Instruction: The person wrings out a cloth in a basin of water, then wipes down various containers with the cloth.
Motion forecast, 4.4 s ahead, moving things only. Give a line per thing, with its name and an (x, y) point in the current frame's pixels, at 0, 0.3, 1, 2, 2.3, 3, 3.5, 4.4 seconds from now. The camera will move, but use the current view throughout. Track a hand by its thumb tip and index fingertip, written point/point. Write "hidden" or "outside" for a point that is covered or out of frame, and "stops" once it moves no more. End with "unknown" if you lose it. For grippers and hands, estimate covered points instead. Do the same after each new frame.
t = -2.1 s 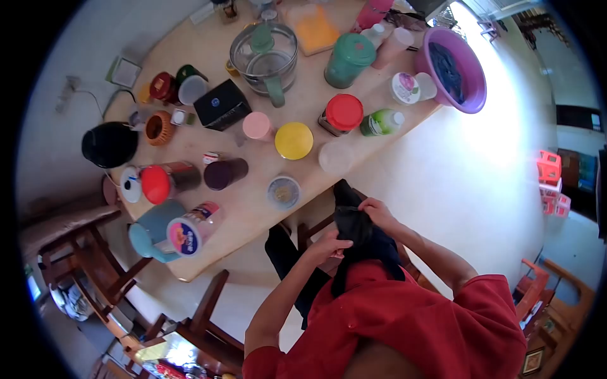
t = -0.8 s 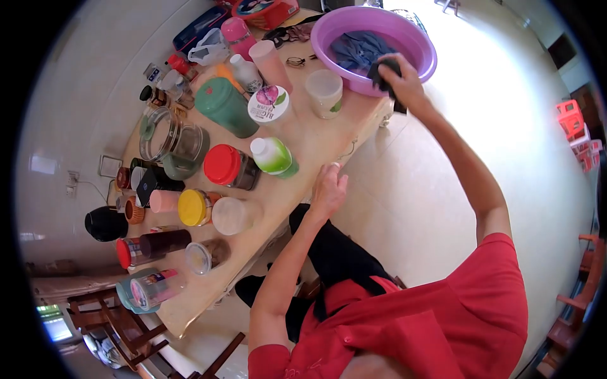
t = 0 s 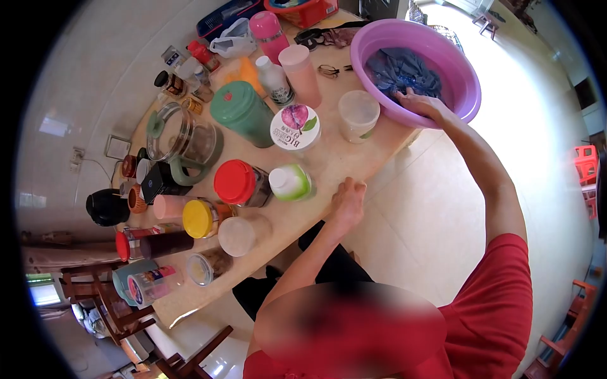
dark gray cloth: (402, 99) (406, 90) (417, 85) (419, 84) (429, 89) (426, 87) (422, 88) (426, 79)
left hand: (359, 203)/(359, 190) (375, 190)/(370, 181) (411, 110)/(406, 96) (427, 78)/(429, 79) (427, 95)/(420, 85) (425, 93)/(417, 90) (414, 84)/(409, 84) (419, 74)/(413, 72)
right hand: (397, 102)/(400, 91) (399, 70)/(393, 81) (404, 64)/(408, 74) (419, 71)/(409, 71) (423, 77)/(421, 74) (427, 83)/(428, 81) (416, 100)/(418, 98) (422, 82)/(422, 85)

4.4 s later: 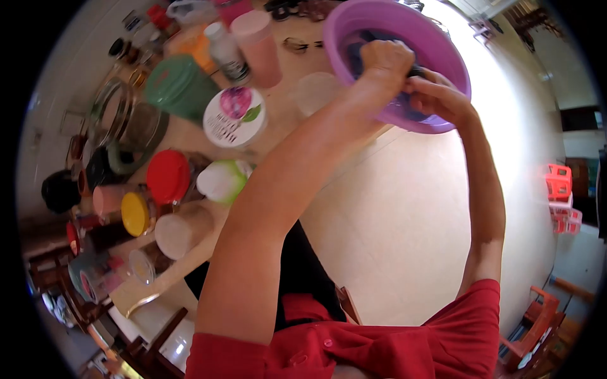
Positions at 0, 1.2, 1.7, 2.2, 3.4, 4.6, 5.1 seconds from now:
dark gray cloth: (414, 73) (223, 294) (178, 307) (144, 272) (152, 317) (197, 314) (168, 297)
small clear jar with teal label: (149, 262) (149, 262) (149, 262) hidden (146, 296) (184, 321) (174, 325)
left hand: (405, 65)/(399, 61) (205, 297)/(209, 295) (181, 306)/(183, 302) (174, 288)/(167, 275) (143, 297)/(145, 282) (171, 323)/(153, 298) (173, 345)/(151, 300)
right hand: (408, 76)/(407, 79) (224, 279)/(231, 266) (155, 306)/(144, 294) (150, 281)/(129, 273) (160, 324)/(142, 307) (173, 305)/(173, 290) (160, 298)/(161, 284)

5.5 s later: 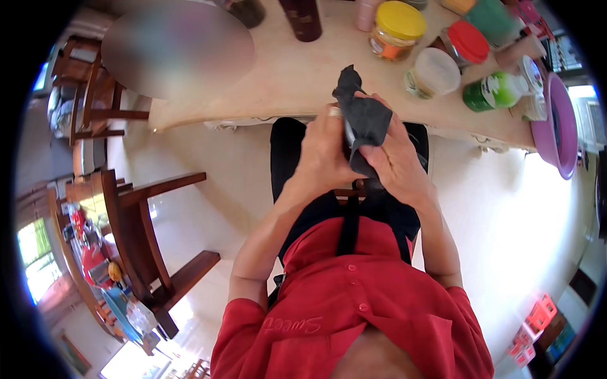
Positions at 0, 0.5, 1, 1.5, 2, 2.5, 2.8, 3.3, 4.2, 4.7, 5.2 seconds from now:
dark gray cloth: (362, 121) (391, 106) (401, 108) (393, 126) (380, 121) (371, 162) (416, 141) (381, 112) (381, 168) (402, 176) (407, 146)
small clear jar with teal label: (347, 135) (351, 145) (364, 156) (358, 137) (336, 113) (342, 112) (361, 124) (347, 118) (323, 120) (360, 126) (356, 138)
left hand: (370, 159)/(349, 100) (366, 154)/(345, 105) (355, 158)/(346, 100) (384, 155)/(338, 97) (350, 108)/(313, 81) (344, 106)/(300, 69) (310, 95)/(342, 81) (367, 126)/(336, 93) (353, 115)/(309, 76) (371, 139)/(334, 73) (389, 150)/(355, 94)
right hand: (361, 146)/(354, 118) (372, 123)/(363, 104) (400, 116)/(383, 108) (400, 119)/(392, 86) (339, 157)/(361, 113) (397, 118)/(358, 104) (396, 122)/(374, 103) (377, 140)/(364, 113) (374, 124)/(361, 105) (353, 163)/(377, 116) (391, 112)/(387, 86)

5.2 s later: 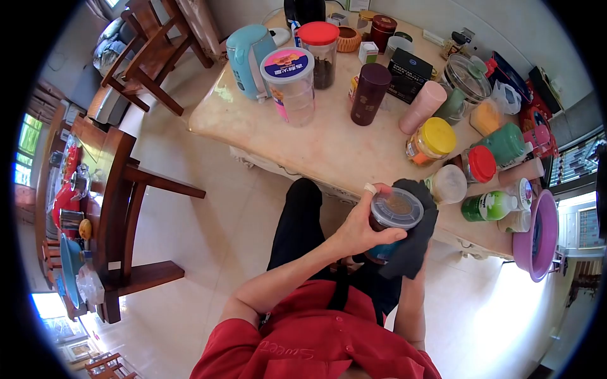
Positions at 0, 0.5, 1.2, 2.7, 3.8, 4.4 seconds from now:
dark gray cloth: (415, 237) (381, 234) (366, 209) (363, 238) (388, 152) (367, 158)
small clear jar with teal label: (391, 222) (363, 196) (365, 228) (232, 111) (241, 118) (241, 118)
left hand: (403, 236)/(390, 187) (357, 169)/(346, 158) (389, 246)/(382, 200) (266, 108)/(213, 88) (381, 181)/(364, 132) (379, 182)/(370, 140)
right hand: (414, 210)/(415, 189) (380, 226)/(398, 195) (375, 216)/(369, 197) (343, 223)/(353, 206) (358, 169)/(359, 135) (347, 147)/(354, 123)

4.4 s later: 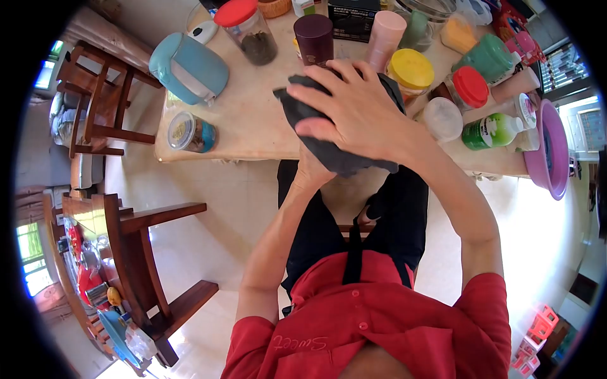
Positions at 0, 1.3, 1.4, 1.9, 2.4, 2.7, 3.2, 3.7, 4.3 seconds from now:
dark gray cloth: (332, 128) (382, 155) (383, 163) (387, 142) (380, 161) (386, 134) (384, 129) (330, 150) (321, 122)
tall clear tub with pink and blue lid: hidden (340, 110) (342, 110) (334, 111) (346, 107) (350, 107) (358, 113) (305, 117) (287, 121)
left hand: (358, 146)/(332, 102) (371, 147)/(326, 96) (370, 147)/(325, 96) (370, 145)/(323, 93) (378, 144)/(326, 92) (384, 137)/(327, 99) (352, 75)/(354, 52) (293, 93)/(292, 71) (244, 102)/(243, 92)
right hand: (303, 124)/(302, 93) (365, 125)/(367, 102) (366, 130)/(370, 105) (345, 93)/(343, 64) (377, 102)/(358, 102) (400, 96)/(377, 85) (393, 90)/(366, 79) (328, 95)/(311, 77) (284, 129)/(285, 95)

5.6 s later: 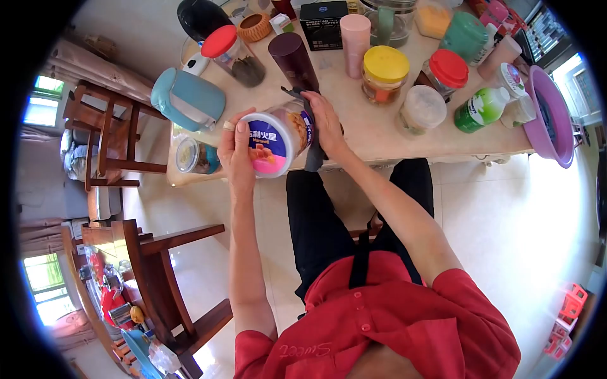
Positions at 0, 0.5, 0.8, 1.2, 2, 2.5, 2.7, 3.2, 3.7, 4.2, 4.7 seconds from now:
dark gray cloth: (312, 133) (317, 158) (317, 155) (341, 141) (325, 137) (339, 136) (327, 123) (371, 100) (335, 110) (309, 95) (326, 118)
tall clear tub with pink and blue lid: (277, 138) (289, 140) (289, 140) (311, 131) (303, 127) (304, 128) (311, 119) (341, 103) (325, 121) (326, 93) (324, 104)
left hand: (245, 118)/(253, 110) (249, 128)/(261, 132) (259, 119)/(256, 107) (308, 108)/(287, 84) (273, 95)/(276, 87) (268, 101)/(270, 95) (299, 93)/(292, 85) (348, 78)/(333, 60) (309, 70)/(304, 48) (352, 128)/(318, 85) (359, 130)/(327, 90)
right hand: (314, 101)/(301, 97) (302, 108)/(291, 105) (304, 109)/(290, 107) (343, 110)/(329, 105) (318, 101)/(301, 92) (345, 116)/(340, 104) (334, 117)/(327, 98) (376, 98)/(360, 88) (333, 107)/(322, 80) (334, 123)/(313, 106) (284, 109)/(280, 98)

